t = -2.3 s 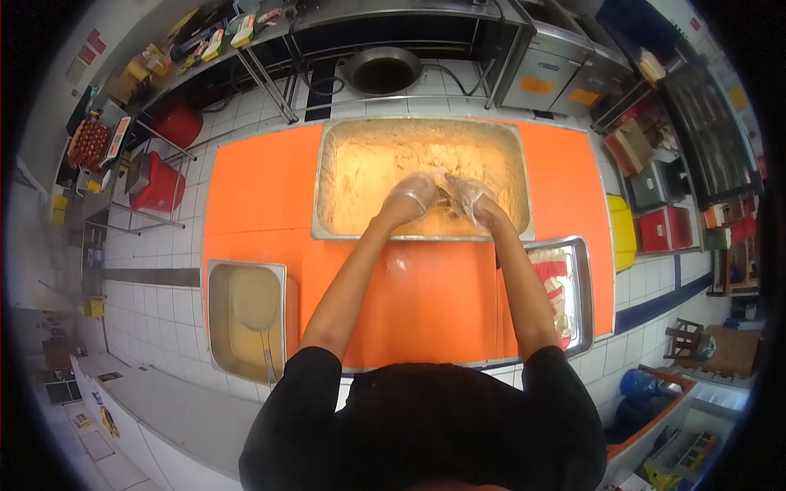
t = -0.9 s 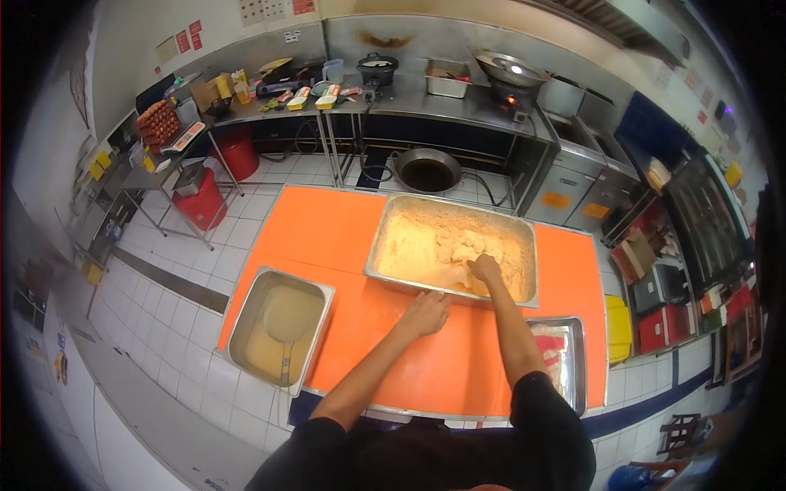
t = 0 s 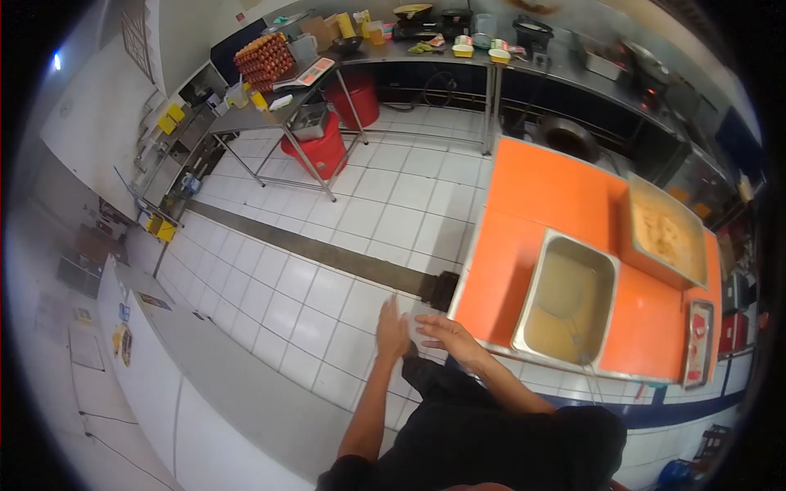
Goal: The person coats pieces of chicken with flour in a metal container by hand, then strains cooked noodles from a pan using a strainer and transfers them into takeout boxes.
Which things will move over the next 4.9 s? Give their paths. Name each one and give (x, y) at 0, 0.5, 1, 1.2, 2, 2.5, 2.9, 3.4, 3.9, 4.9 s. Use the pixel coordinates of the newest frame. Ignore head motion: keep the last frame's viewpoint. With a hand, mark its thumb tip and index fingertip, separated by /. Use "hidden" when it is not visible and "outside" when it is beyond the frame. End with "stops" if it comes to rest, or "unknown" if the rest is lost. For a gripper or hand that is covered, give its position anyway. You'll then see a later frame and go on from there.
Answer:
metal fork: hidden hidden hidden hidden (479, 34) (483, 30) (483, 38) (485, 30) (485, 27) (475, 15)
left hand: (406, 317)/(395, 299) (316, 333)/(313, 336) (368, 129)/(368, 130) (404, 97)/(407, 99) (482, 40)/(480, 42) (483, 37)/(477, 36) (482, 44)/(480, 44) (479, 35)/(481, 36) (479, 31)/(480, 33) (470, 21)/(471, 22)
right hand: (431, 322)/(419, 320) (385, 168)/(384, 168) (426, 122)/(432, 124) (463, 112)/(469, 114) (508, 43)/(510, 44) (494, 31)/(497, 33) (492, 39)/(495, 42) (527, 42)/(529, 43) (538, 60)/(541, 61) (492, 36)/(494, 38)

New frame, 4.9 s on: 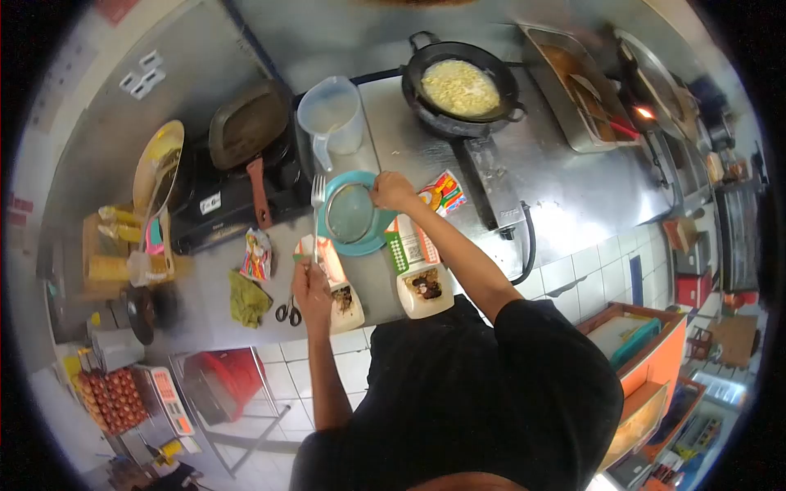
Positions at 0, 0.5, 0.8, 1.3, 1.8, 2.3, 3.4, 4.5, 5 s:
metal fork: (316, 218) (430, 56) (431, 59) (432, 80) (461, 74) (457, 59) (474, 44) hidden hidden
round metal mesh strainer: (350, 212) (529, 118) (521, 57) (511, 61) (534, 56) (543, 65) (549, 70) (529, 71) (483, 55)
bunch of cooked noodles: (461, 87) (461, 87) (461, 87) (461, 87) (480, 86) (480, 80) (487, 67) outside outside
left hand: (316, 266)/(320, 262) (407, 60)/(405, 58) (417, 65)/(407, 63) (418, 82)/(414, 82) (443, 73)/(447, 79) (439, 57)/(439, 62) (444, 44)/(448, 51) outside outside
right hand: (373, 194)/(380, 192) (564, 129)/(562, 135) (538, 63)/(540, 64) (524, 62)/(528, 64) (554, 62)/(554, 62) (566, 74)/(565, 75) (574, 83)/(572, 84) (555, 79)/(551, 81) (513, 62)/(511, 65)

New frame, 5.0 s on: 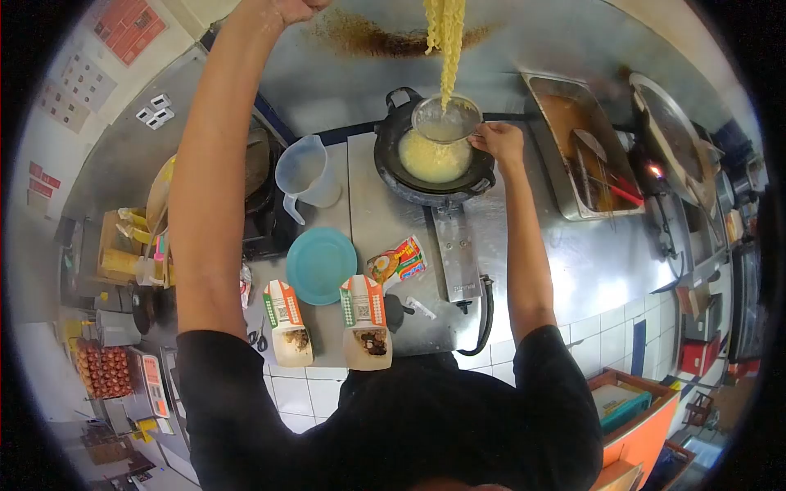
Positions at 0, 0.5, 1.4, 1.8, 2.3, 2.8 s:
metal fork: hidden (401, 98) (332, 374) (341, 392) (312, 376) (346, 213)
round metal mesh strainer: (446, 119) (445, 114) (357, 356) (352, 358) (363, 360) (467, 176)
bunch of cooked noodles: (446, 37) (446, 113) (379, 340) (366, 344) stops
left hand: outside (387, 100)/(391, 103) (319, 380)/(319, 380) (316, 385)/(315, 383) (298, 382)/(301, 378) (319, 223)/(322, 224)
right hand: (481, 126)/(480, 129) (487, 130)/(483, 132) (380, 378)/(380, 372) (377, 392)/(372, 385) (380, 390)/(382, 390) (500, 207)/(504, 205)

